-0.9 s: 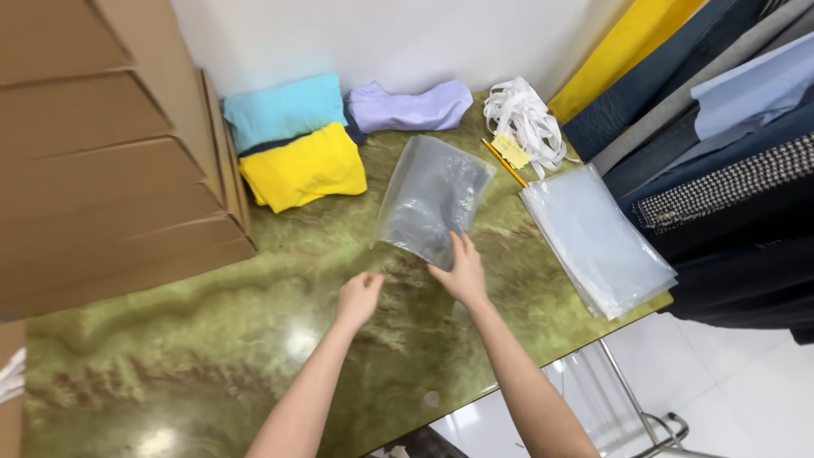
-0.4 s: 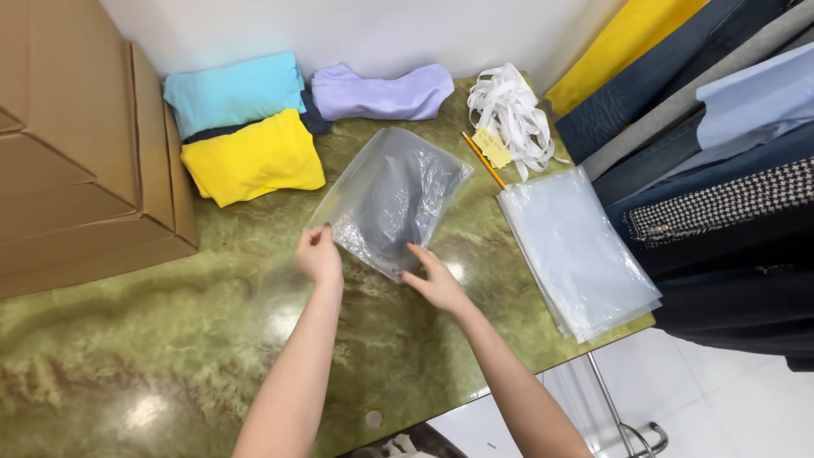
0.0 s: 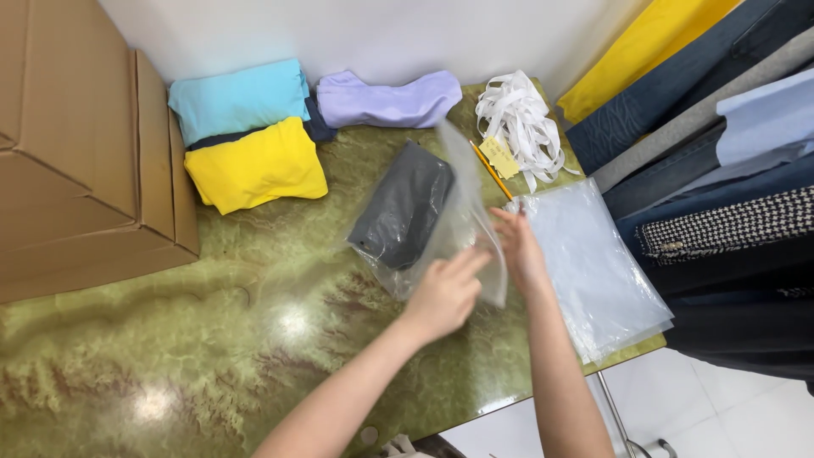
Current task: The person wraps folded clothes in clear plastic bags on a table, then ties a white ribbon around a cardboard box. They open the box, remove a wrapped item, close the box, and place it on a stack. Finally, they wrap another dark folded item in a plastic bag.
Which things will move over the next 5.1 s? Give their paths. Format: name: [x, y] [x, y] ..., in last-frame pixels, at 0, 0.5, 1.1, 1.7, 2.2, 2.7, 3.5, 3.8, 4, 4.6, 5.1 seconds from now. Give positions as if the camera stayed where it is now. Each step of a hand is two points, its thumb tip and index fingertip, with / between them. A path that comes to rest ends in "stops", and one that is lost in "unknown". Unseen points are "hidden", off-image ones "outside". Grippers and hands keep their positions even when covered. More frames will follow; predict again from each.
clear plastic bag: [432, 223] [453, 253] [427, 241] [430, 229] [431, 228] [438, 226] [433, 226] [437, 245] stops
dark gray folded garment: [402, 206] [409, 206] [398, 178] [400, 176] [400, 176] [400, 176] [398, 179] [397, 177] [396, 176] [406, 189] [424, 213]
left hand: [472, 291]/[469, 291] [433, 282]/[434, 263] [375, 232]/[388, 217] [448, 340]/[446, 321] [441, 329]/[439, 324] [455, 311]/[452, 317] [469, 307]/[459, 322] [416, 274]/[417, 266] [361, 224]/[357, 208] [350, 227]/[343, 209] [350, 230]/[342, 209]
right hand: [512, 217]/[490, 211] [519, 274]/[517, 279] [483, 295]/[475, 307] [508, 301]/[486, 302] [506, 315]/[524, 300] [468, 305]/[470, 303] [392, 224]/[392, 195] [354, 232]/[363, 172] [356, 225]/[356, 177] [379, 240]/[373, 206] [393, 247]/[392, 239]

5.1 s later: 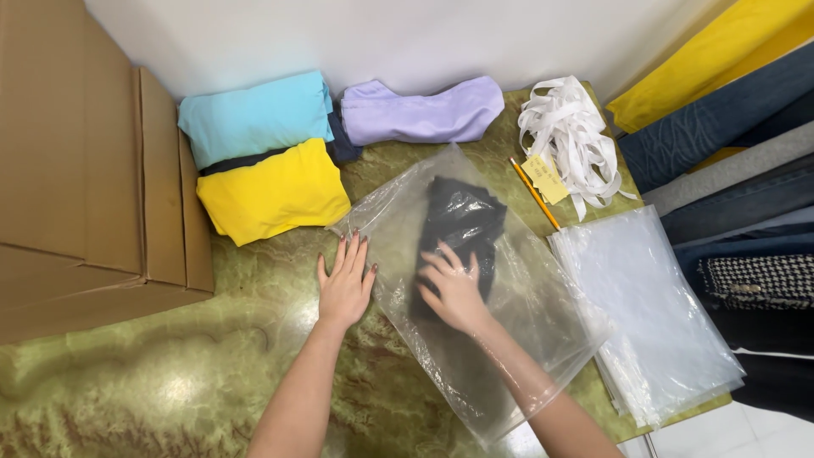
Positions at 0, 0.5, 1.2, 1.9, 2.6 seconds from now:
clear plastic bag: [468, 290] [463, 279] [459, 286] [462, 293] [455, 312]
dark gray folded garment: [458, 248] [484, 281] [517, 378] [536, 439] outside
left hand: [375, 268]/[366, 242] [381, 267]/[370, 239] [410, 298]/[394, 265] [444, 369]/[433, 330] [441, 417]/[433, 376]
right hand: [422, 289]/[421, 279] [447, 295]/[489, 243] [497, 417]/[540, 350] outside/[555, 416] outside

